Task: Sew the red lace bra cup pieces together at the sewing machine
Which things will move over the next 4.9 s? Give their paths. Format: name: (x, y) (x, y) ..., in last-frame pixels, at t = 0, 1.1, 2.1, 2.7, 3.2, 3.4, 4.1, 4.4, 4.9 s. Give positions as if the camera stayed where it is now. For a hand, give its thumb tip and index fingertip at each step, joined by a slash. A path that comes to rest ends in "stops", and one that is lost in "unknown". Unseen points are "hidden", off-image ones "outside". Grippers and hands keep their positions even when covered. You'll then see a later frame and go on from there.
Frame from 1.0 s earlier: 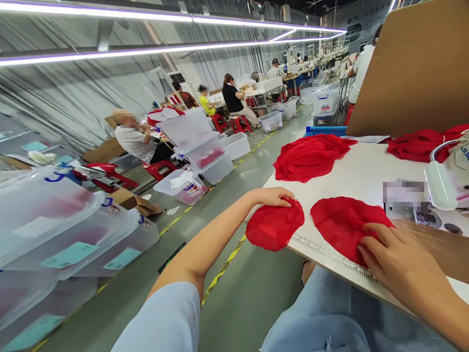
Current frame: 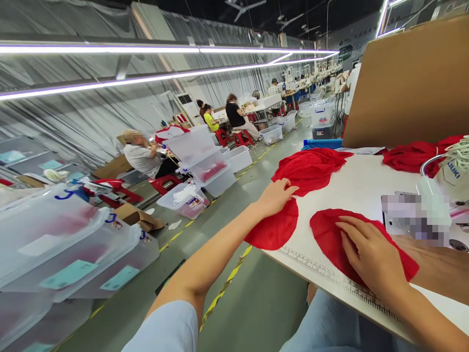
red rounded fabric cup piece: (359, 244) (329, 206) stops
red lace bra cup piece: hidden (309, 170) (367, 234) (380, 299) (378, 300) (371, 298) (398, 298) (396, 302) (390, 266)
left hand: (290, 198)/(298, 192) (311, 172)/(312, 171) (374, 238)/(347, 233) (359, 252)/(351, 240) (381, 250)/(394, 261) (390, 253)/(403, 265) (405, 317)/(387, 309) (393, 246)/(392, 239) (393, 222)/(391, 227)
right hand: (342, 235)/(331, 225) (324, 222)/(309, 215) (351, 212)/(333, 209) (400, 280)/(376, 246) (409, 276)/(400, 225) (411, 285)/(392, 257) outside/(451, 335) outside outside/(468, 285)

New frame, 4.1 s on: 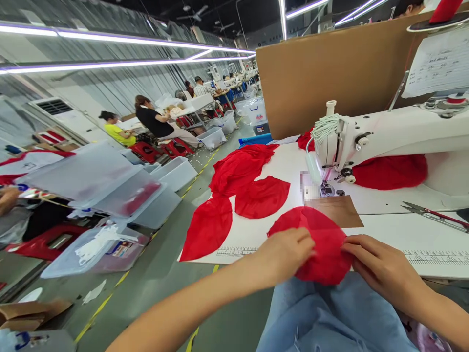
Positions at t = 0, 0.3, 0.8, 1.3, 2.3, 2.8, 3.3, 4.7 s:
red lace bra cup piece: (311, 244) (316, 247) (310, 224) (293, 224) (296, 236) (301, 256) (310, 216) (301, 205)
left hand: (315, 256)/(308, 256) (309, 209)/(309, 203) (306, 191)/(306, 195) (272, 197)/(280, 203) (297, 202)/(293, 212) (301, 204)/(296, 212) (306, 185)/(311, 186) (313, 201)/(318, 200)
right hand: (354, 253)/(338, 251) (371, 252)/(351, 243) (354, 219)/(343, 216) (336, 221)/(328, 227) (342, 215)/(332, 216) (325, 243)/(322, 247) (344, 205)/(334, 209) (334, 212)/(318, 207)

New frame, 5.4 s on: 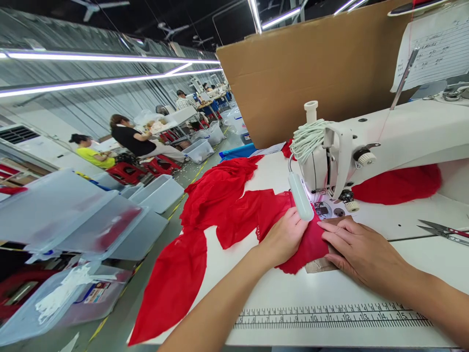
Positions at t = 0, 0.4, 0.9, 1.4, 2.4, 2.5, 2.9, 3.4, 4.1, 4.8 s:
red lace bra cup piece: (295, 235) (296, 235) (297, 239) (298, 238) (293, 233) (294, 233) (291, 224) (290, 221) (289, 219) (289, 216)
left hand: (304, 227)/(315, 221) (304, 226)/(319, 216) (302, 226)/(317, 215) (306, 225)/(320, 211) (300, 220)/(313, 219) (299, 221)/(313, 221) (299, 238)/(320, 229) (304, 246)/(322, 235) (308, 242)/(320, 231) (309, 232)/(320, 223)
right hand: (327, 248)/(321, 239) (327, 248)/(323, 240) (326, 246)/(323, 238) (327, 245)/(322, 236) (334, 254)/(330, 254) (341, 254)/(337, 260) (338, 263)/(342, 272) (335, 264)/(342, 274) (336, 260)/(342, 271) (334, 248)/(340, 259)

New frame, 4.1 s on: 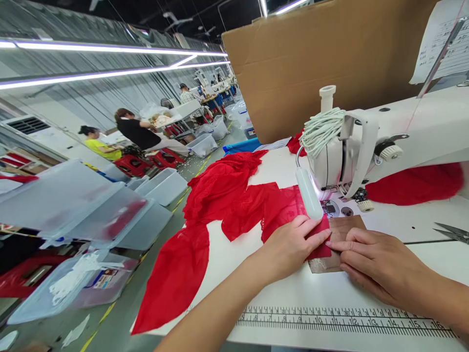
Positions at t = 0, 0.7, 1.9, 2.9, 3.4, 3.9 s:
left hand: (313, 241)/(327, 230) (315, 231)/(326, 222) (319, 232)/(318, 235) (329, 234)/(327, 242) (330, 235)/(326, 242) (321, 245)/(333, 239)
right hand: (344, 262)/(349, 273) (342, 249)/(347, 260) (348, 250)/(344, 254) (347, 260)/(342, 262) (351, 250)/(344, 252) (349, 253)/(344, 259)

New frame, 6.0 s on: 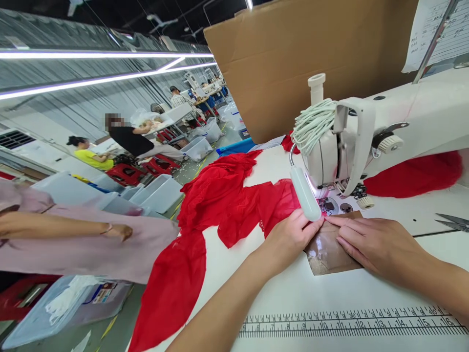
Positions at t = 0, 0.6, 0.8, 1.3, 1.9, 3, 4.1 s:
red lace bra cup piece: (284, 205) (283, 204) (283, 204) (283, 203) (282, 203) (311, 232) (311, 249)
left hand: (314, 231)/(323, 221) (314, 227)/(324, 217) (312, 226)/(323, 215) (313, 224)/(323, 214) (307, 221)/(320, 213) (318, 259)/(321, 252) (313, 233)/(315, 233)
right hand: (344, 235)/(338, 239) (343, 234)/(339, 240) (343, 234)/(342, 242) (344, 234)/(342, 242) (343, 234)/(338, 239) (349, 238)/(330, 232) unknown

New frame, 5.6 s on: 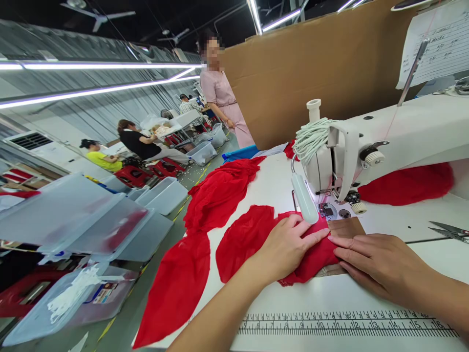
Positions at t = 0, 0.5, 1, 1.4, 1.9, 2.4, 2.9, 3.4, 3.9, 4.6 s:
red lace bra cup piece: (308, 249) (307, 249) (304, 243) (300, 228) (299, 224) (295, 218) (290, 215) (290, 213) (325, 271) (336, 290)
left hand: (310, 239)/(325, 230) (307, 238)/(324, 230) (306, 233)/(323, 224) (319, 237)/(323, 225) (328, 256)/(324, 233) (318, 241)/(321, 225) (312, 237)/(319, 221) (310, 229)/(317, 221) (315, 310)/(334, 311) (275, 310)/(280, 274)
right hand: (346, 258)/(332, 254) (346, 257)/(333, 255) (344, 251)/(332, 249) (342, 243)/(327, 236) (345, 243)/(332, 244) (340, 239)/(328, 236) (344, 244)/(326, 239) (348, 243)/(330, 238) (355, 241)/(337, 238) (382, 346)/(344, 339)

